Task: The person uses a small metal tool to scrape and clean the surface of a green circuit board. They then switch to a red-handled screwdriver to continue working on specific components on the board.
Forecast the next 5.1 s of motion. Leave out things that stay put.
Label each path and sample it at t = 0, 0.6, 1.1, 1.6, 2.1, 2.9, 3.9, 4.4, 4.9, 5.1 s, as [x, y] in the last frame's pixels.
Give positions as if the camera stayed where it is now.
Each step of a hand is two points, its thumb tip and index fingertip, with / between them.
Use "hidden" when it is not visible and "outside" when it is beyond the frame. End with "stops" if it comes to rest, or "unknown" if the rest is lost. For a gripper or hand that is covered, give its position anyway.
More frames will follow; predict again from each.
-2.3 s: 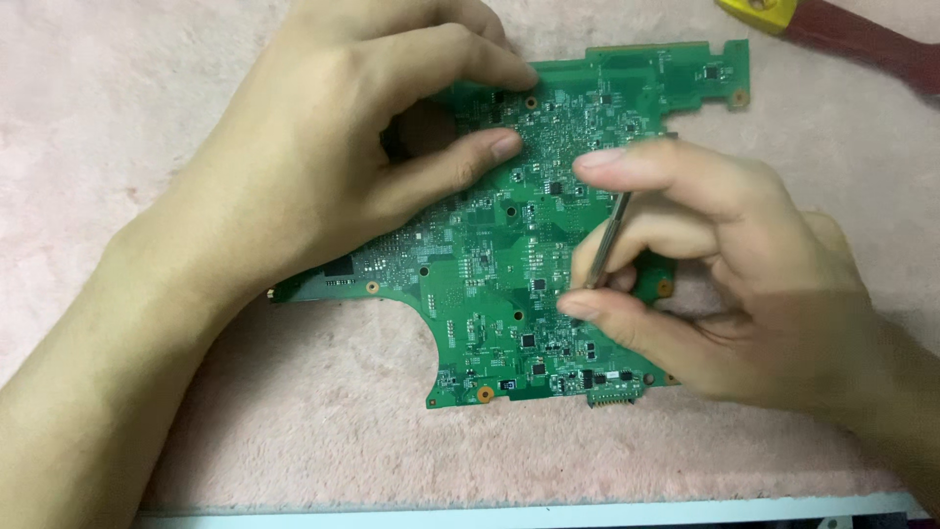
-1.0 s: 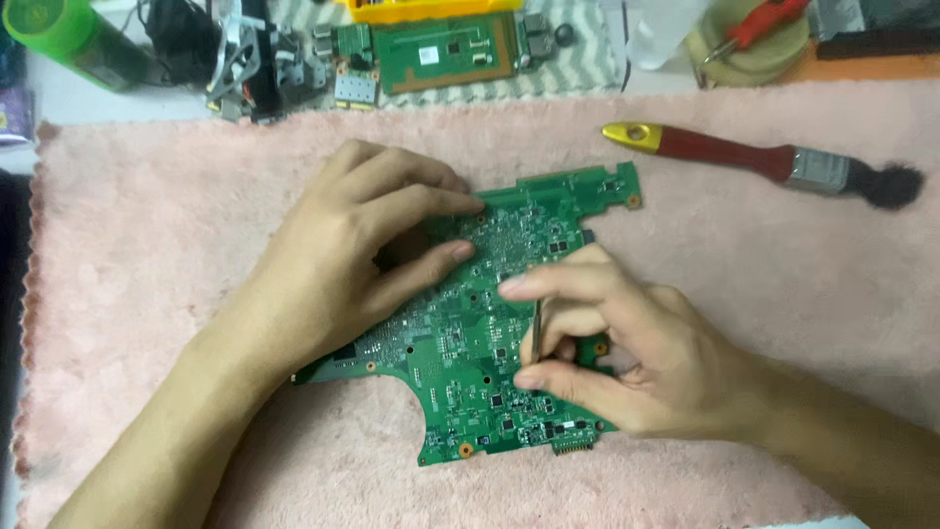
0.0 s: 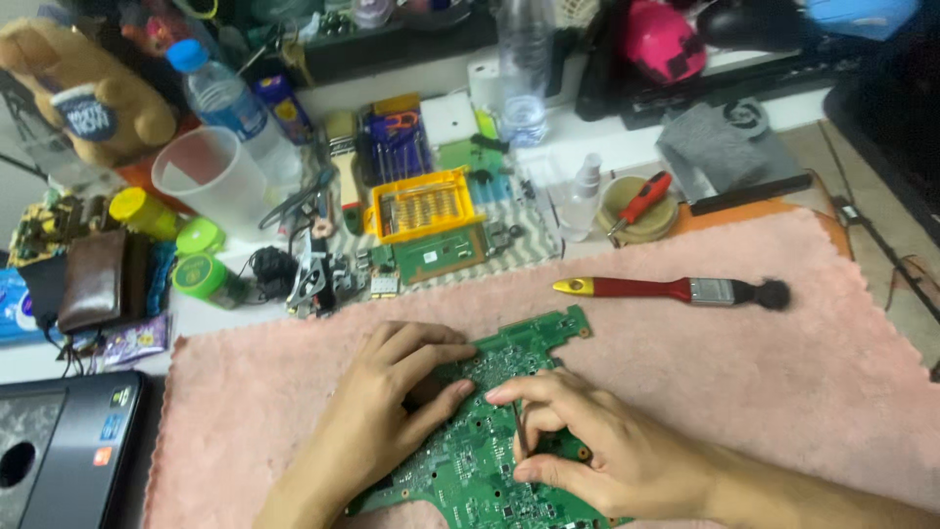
right hand: [517, 473]/[492, 401] [514, 470]/[488, 392] [512, 478]/[480, 402] [512, 470]/[482, 387] stops

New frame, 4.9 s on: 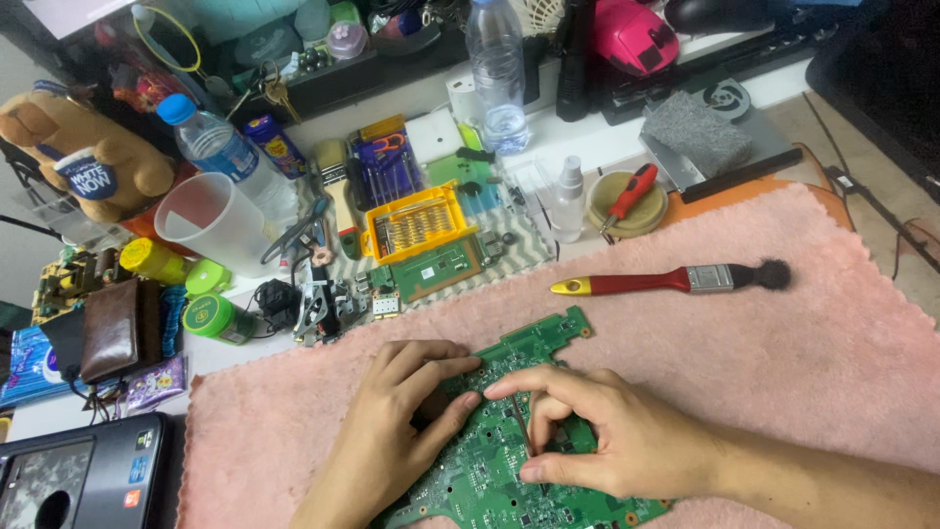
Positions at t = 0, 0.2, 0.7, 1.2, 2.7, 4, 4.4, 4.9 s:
small metal tool: [521, 425] [522, 425] [522, 425] [525, 422] [549, 421] [604, 473] stops
right hand: [520, 477]/[485, 396] [520, 477]/[485, 396] [521, 476]/[485, 395] [520, 471]/[497, 420] [524, 455]/[518, 442] [554, 488]/[589, 486] [556, 492]/[591, 490] [557, 486]/[603, 491]

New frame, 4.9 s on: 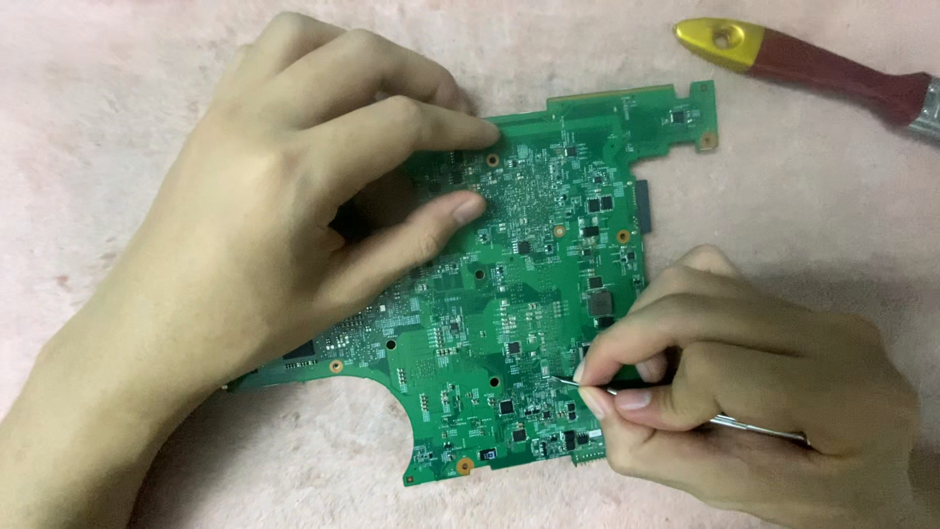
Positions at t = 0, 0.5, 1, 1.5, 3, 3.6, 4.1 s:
small metal tool: [684, 410] [683, 410] [682, 407] [676, 406] [718, 374] [680, 401] [673, 409]
right hand: [579, 382]/[685, 433] [580, 386]/[682, 434] [578, 391]/[684, 432] [573, 398]/[684, 432] [604, 375]/[676, 390] [563, 386]/[674, 423] [559, 399]/[674, 432]

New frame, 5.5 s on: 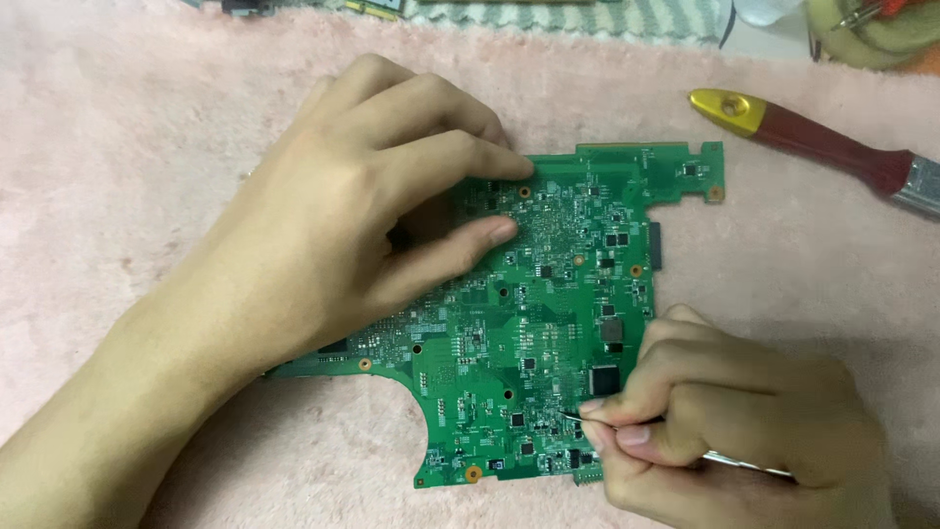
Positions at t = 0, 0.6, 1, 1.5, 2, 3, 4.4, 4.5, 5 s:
small metal tool: [681, 447] [670, 434] [677, 437] [698, 430] [710, 437] [687, 436] [700, 425] [687, 421] [675, 410]
left hand: [518, 233]/[527, 174] [517, 233]/[521, 178] [517, 235]/[521, 177] [518, 233]/[523, 178] [516, 235]/[522, 179] [521, 233]/[529, 176] [526, 236]/[540, 160] [523, 240]/[539, 170] [538, 258]/[548, 191]
right hand: [568, 414]/[683, 470] [564, 414]/[648, 455] [569, 417]/[673, 459] [596, 417]/[664, 450] [604, 423]/[672, 457] [583, 405]/[702, 468] [595, 418]/[699, 444] [589, 421]/[678, 441] [591, 420]/[677, 451]

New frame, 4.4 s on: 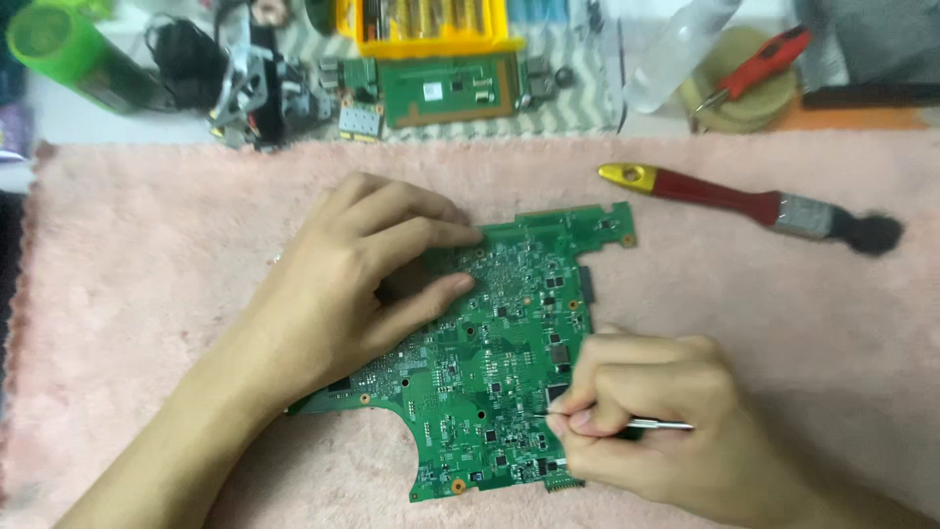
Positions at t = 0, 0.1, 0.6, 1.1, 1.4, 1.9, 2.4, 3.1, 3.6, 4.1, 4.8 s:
small metal tool: [620, 422] [612, 421] [604, 414] [641, 350] [640, 343] [639, 334] [621, 334] [633, 388] [616, 420] [606, 416] [590, 419]
left hand: [474, 291]/[479, 237] [473, 294]/[480, 244] [480, 306]/[484, 259] [479, 306]/[488, 264] [475, 299]/[487, 263] [474, 299]/[487, 263] [474, 300]/[477, 264] [473, 292]/[474, 248] [461, 283]/[471, 247] [462, 281]/[470, 249] [463, 287]/[465, 251]
right hand: [545, 427]/[617, 436] [543, 431]/[604, 436] [545, 431]/[607, 446] [581, 365]/[589, 341] [590, 360]/[594, 318] [602, 354]/[592, 309] [591, 353]/[622, 318] [578, 402]/[613, 408] [565, 415]/[608, 442] [543, 410]/[592, 433] [518, 412]/[563, 444]

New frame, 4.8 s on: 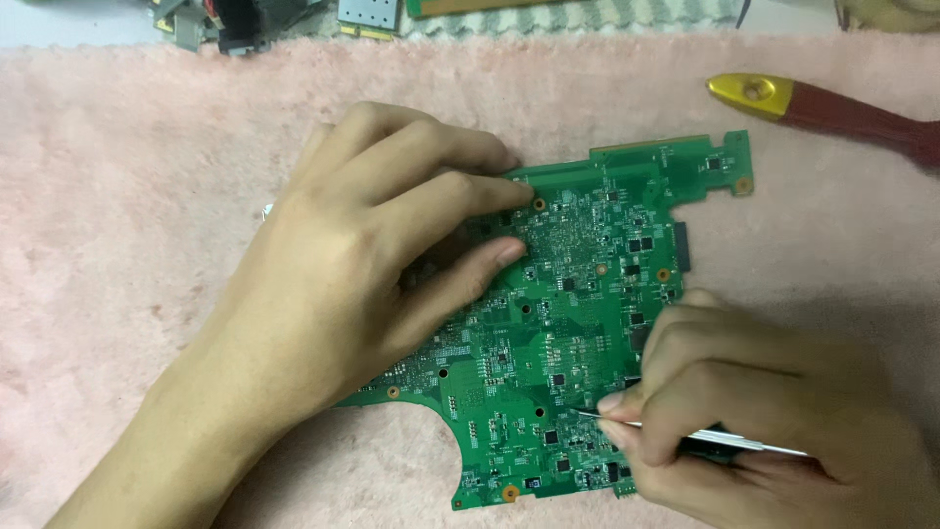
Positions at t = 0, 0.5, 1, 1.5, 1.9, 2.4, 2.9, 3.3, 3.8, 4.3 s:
small metal tool: [698, 435] [694, 441] [689, 436] [688, 433] [692, 437] [695, 440] [702, 446] [701, 448] [697, 450] [717, 437]
right hand: [590, 413]/[657, 464] [581, 419]/[627, 462] [581, 432]/[615, 466] [583, 420]/[619, 454] [586, 431]/[608, 458] [590, 430]/[619, 462] [590, 442]/[626, 464] [589, 441]/[621, 466] [597, 443]/[619, 463] [627, 447]/[630, 447]

